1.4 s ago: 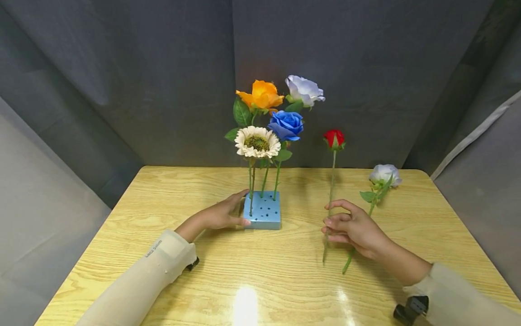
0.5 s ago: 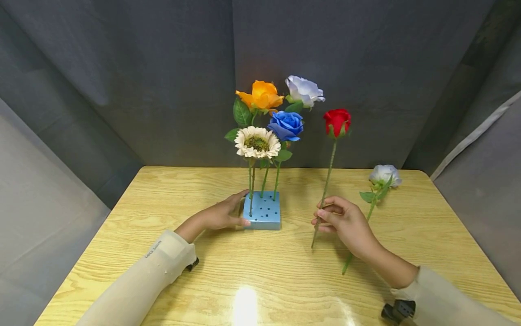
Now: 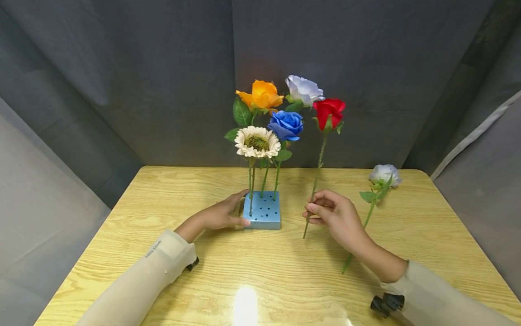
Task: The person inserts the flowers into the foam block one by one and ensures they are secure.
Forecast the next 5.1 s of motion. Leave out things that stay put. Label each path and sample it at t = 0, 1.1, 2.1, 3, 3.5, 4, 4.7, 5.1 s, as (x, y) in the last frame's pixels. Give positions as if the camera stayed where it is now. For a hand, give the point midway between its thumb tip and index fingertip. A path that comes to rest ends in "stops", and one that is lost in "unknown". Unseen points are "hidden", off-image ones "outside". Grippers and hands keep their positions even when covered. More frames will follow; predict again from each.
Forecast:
red rose: (320, 163) (285, 154) (272, 156) (267, 168) stops
right hand: (313, 203) (283, 193) (271, 189) (268, 200) (267, 201) (267, 203) (267, 201) (269, 198)

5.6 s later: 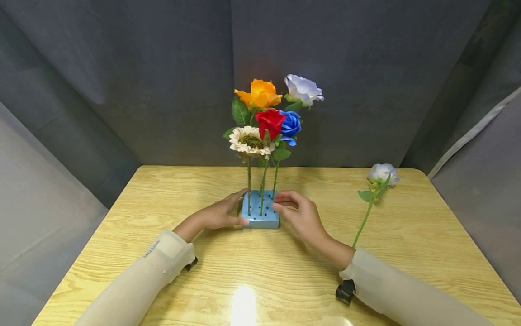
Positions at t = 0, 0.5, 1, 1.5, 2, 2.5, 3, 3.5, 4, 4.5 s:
right hand: (281, 200) (297, 203) (316, 205) (332, 210) (354, 213) (368, 219) stops

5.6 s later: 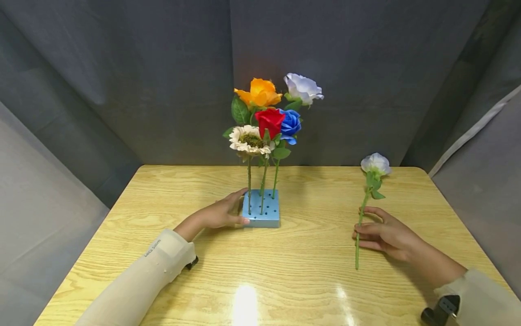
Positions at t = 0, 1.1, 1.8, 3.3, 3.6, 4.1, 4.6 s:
pale lavender-white rose: (364, 203) (356, 186) (346, 174) (318, 142) (310, 141) (304, 141) (300, 141)
right hand: (363, 216) (352, 213) (343, 204) (309, 184) (301, 182) (295, 180) (291, 178)

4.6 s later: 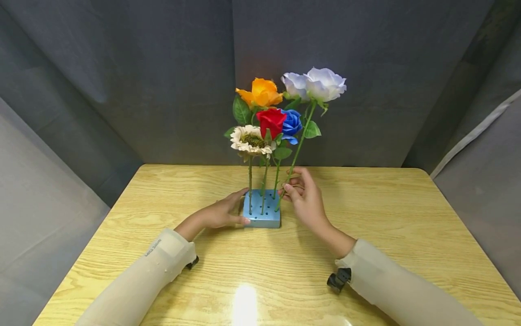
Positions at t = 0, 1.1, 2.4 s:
pale lavender-white rose: (301, 141) (288, 156) (287, 157)
right hand: (292, 178) (286, 190) (286, 190)

